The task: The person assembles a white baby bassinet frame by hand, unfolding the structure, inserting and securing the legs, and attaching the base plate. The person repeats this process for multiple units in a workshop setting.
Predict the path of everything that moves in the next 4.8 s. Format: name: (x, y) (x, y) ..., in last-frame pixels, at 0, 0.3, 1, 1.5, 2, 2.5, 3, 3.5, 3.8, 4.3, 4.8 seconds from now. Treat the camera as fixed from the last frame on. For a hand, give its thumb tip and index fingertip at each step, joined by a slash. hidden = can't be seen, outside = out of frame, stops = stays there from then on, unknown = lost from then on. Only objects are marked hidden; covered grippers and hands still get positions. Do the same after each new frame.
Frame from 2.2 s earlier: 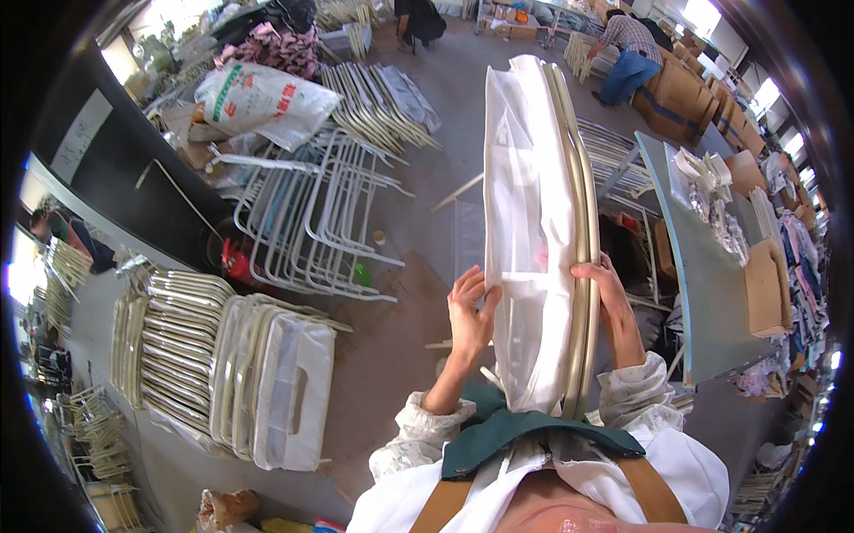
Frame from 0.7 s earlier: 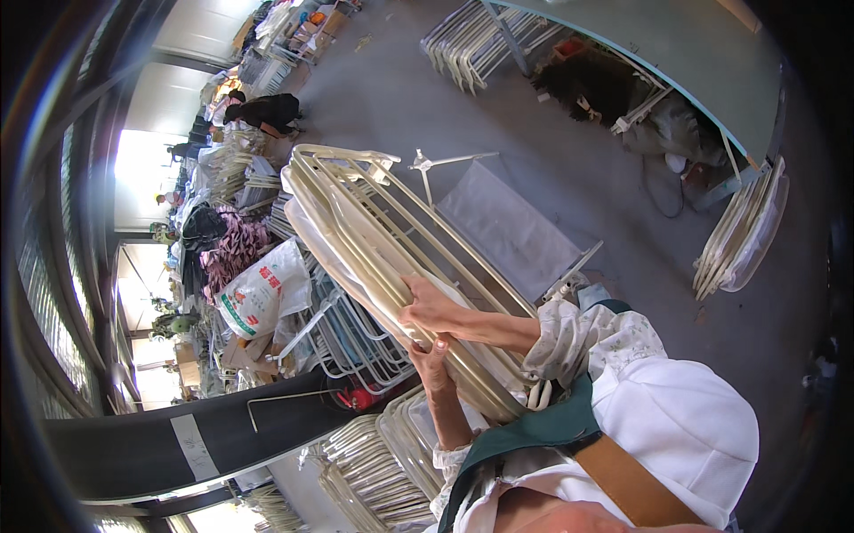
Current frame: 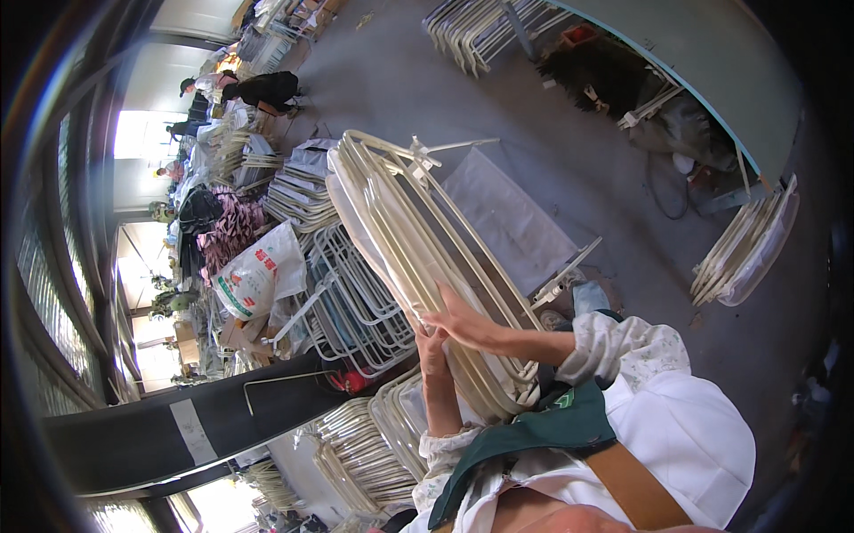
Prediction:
cream folding bassinet frame with white fabric: (424, 266) (424, 262) (414, 242) (424, 254) (424, 268) (412, 271) (405, 255) (403, 255) (409, 261) (418, 273) (428, 282)
right hand: (427, 322)/(430, 281) (459, 372)/(454, 318) (431, 434)/(440, 367) (435, 421)/(435, 372) (443, 412)/(431, 380) (465, 402)/(435, 385) (480, 366)/(451, 323) (469, 355)/(469, 354) (463, 345)/(464, 340) stops

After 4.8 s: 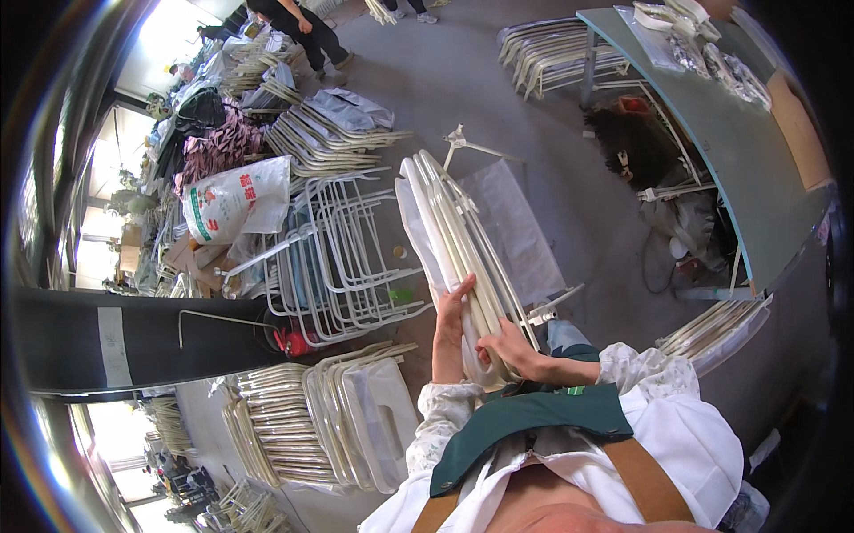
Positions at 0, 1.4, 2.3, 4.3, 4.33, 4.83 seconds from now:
cream folding bassinet frame with white fabric: (456, 264) (455, 272) (450, 265) (427, 285) stops
left hand: (471, 277)/(471, 274) (456, 314)/(448, 303) (486, 290)/(482, 283) (464, 309)/(459, 303) (461, 309)/(456, 303) (441, 313)/(442, 307)
right hand: (479, 342)/(479, 336) (477, 388)/(478, 365) (497, 346)/(499, 334) (484, 364)/(488, 354) (483, 364)/(487, 355) (481, 368)/(482, 358)

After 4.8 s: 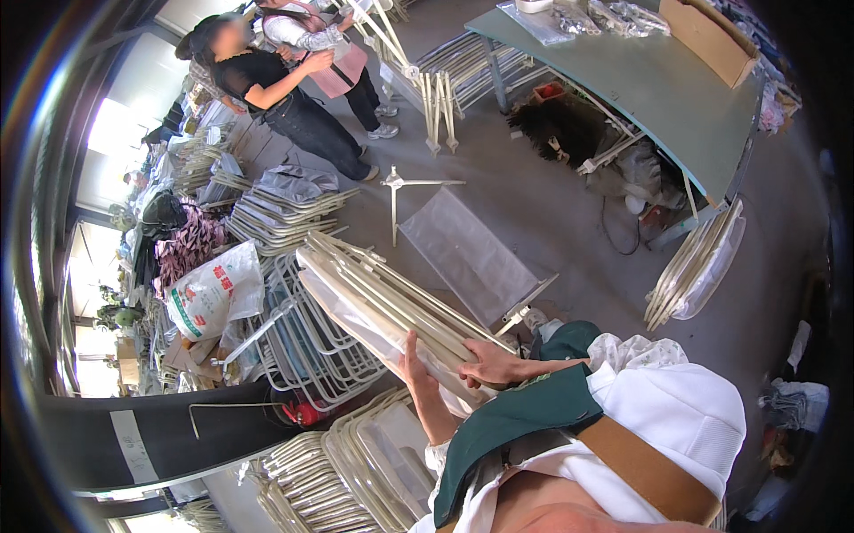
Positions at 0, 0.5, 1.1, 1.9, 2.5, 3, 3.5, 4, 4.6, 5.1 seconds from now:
cream folding bassinet frame with white fabric: (394, 313) (392, 301) (399, 286) (403, 284) (404, 285) (404, 282) (405, 281) (408, 279) (411, 289) (417, 296)
left hand: (412, 332)/(414, 328) (420, 325)/(421, 324) (427, 312)/(427, 312) (428, 308)/(427, 307) (428, 309)/(426, 308) (427, 307)/(426, 304) (429, 304)/(428, 303) (430, 306)/(428, 306) (429, 312)/(431, 313) (424, 322)/(424, 324)
right hand: (459, 368)/(460, 360) (468, 363)/(469, 356) (470, 355)/(472, 349) (469, 352)/(471, 345) (471, 351)/(473, 347) (470, 348)/(474, 343) (472, 347)/(476, 341) (473, 350)/(475, 342) (474, 356)/(474, 346) (469, 362)/(465, 358)

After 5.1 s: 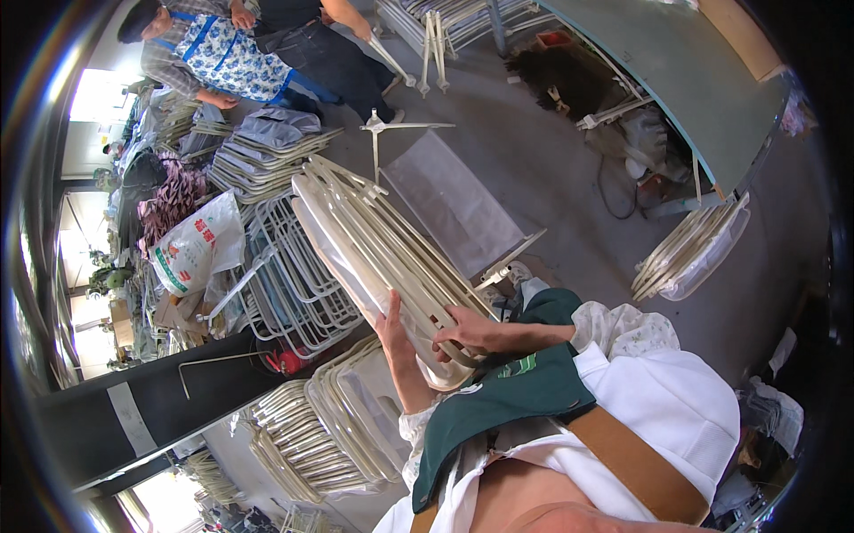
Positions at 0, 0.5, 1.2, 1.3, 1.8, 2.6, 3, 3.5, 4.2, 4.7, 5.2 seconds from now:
cream folding bassinet frame with white fabric: (384, 264) (372, 266) (363, 287) (361, 284) (361, 272) (381, 272) (376, 273) (361, 306) (349, 305) (344, 307) (351, 348)
bassinet leg base with fabric shelf: (451, 204) (451, 204) (451, 204) (451, 204) (451, 204) (451, 204) (451, 204) (451, 204) (451, 204) (453, 207) (458, 244)
left hand: (392, 291)/(394, 289) (385, 306)/(397, 305) (386, 334)/(386, 330) (386, 337)/(385, 334) (406, 316)/(398, 313) (367, 296)/(382, 284) (336, 317)/(344, 295) (335, 298)/(347, 284) (374, 321)/(356, 306) (356, 351)/(342, 338) (340, 380)/(334, 366)
right hand: (434, 339)/(432, 333) (415, 318)/(413, 319) (445, 302)/(443, 317) (448, 301)/(446, 316) (450, 301)/(446, 316) (477, 262)/(456, 263) (523, 239)/(517, 223) (441, 362)/(434, 315) (431, 398)/(403, 346) (491, 290)/(480, 270) (494, 316)/(492, 316)

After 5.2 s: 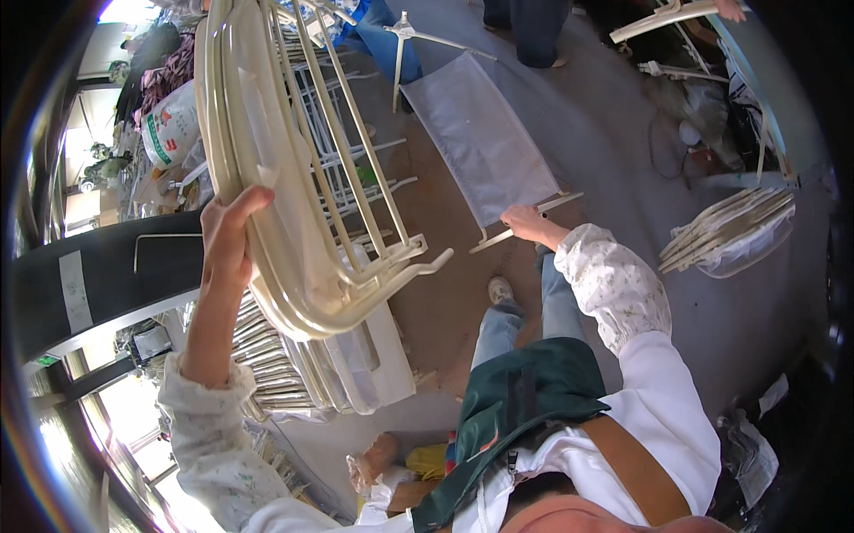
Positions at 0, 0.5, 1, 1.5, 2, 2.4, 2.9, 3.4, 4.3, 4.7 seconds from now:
cream folding bassinet frame with white fabric: (300, 153) (330, 240) (393, 319) (430, 375) (473, 455) (488, 485) (506, 506) (503, 513) (449, 412) (464, 432)
bassinet leg base with fabric shelf: (480, 140) (500, 193) (531, 259) (538, 295) (586, 428) (538, 316) (543, 321) (540, 343) stops
left hand: (262, 197)/(267, 184) (301, 286)/(297, 258) (345, 365)/(340, 339) (406, 413)/(391, 381) (483, 479)/(460, 456) (494, 503)/(477, 481) (517, 518)/(500, 496) outside/(529, 521) (484, 479)/(488, 480) (517, 493)/(520, 494)
right hand: (511, 222)/(508, 223) (522, 292)/(519, 284) (523, 360)/(522, 355) (514, 392)/(513, 387) (533, 476)/(559, 450) (531, 399)/(529, 388) (551, 408)/(551, 398) (535, 509)/(532, 495) outside (566, 525)/(563, 511)

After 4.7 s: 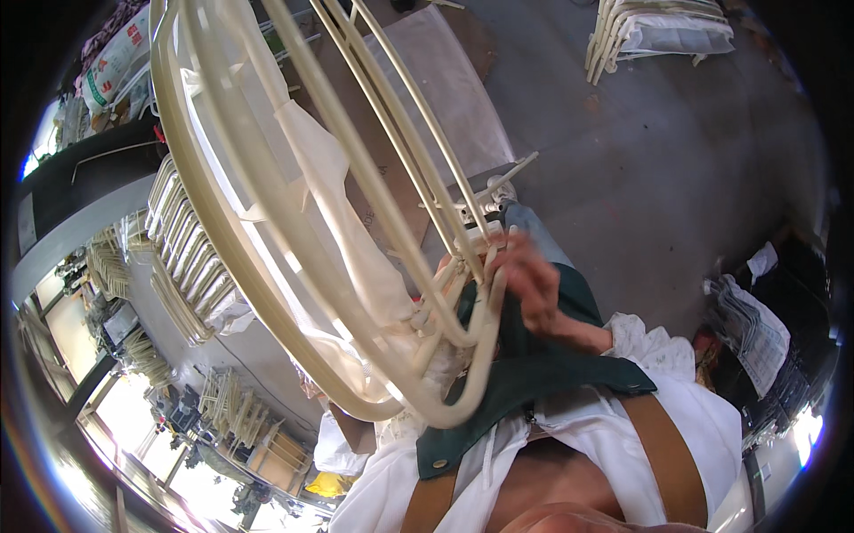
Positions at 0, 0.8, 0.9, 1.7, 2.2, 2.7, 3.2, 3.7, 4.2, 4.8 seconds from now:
cream folding bassinet frame with white fabric: (340, 180) (421, 172) (427, 173) (399, 184) (401, 183) (409, 182) (407, 164) (397, 157) (376, 170) (422, 210)
bassinet leg base with fabric shelf: (438, 104) (438, 104) (438, 104) (438, 104) (438, 104) (438, 104) (445, 109) (438, 115) (425, 119) (449, 121)
left hand: (456, 322)/(461, 325) (464, 260)/(468, 265) (460, 253)/(464, 258) (463, 250)/(465, 257) (469, 249)/(471, 254) (466, 243)/(470, 249) (462, 228)/(466, 233) (438, 216)/(457, 213) (418, 227)/(442, 217) (415, 254)/(442, 227)
right hand: (506, 284)/(492, 259) (524, 220)/(516, 224) (528, 216)/(521, 221) (523, 218)/(519, 225) (525, 216)/(517, 215) (497, 216)/(485, 188) (494, 234)/(480, 215) (504, 224)/(494, 208) (472, 206)/(459, 195) (484, 210)/(477, 197)

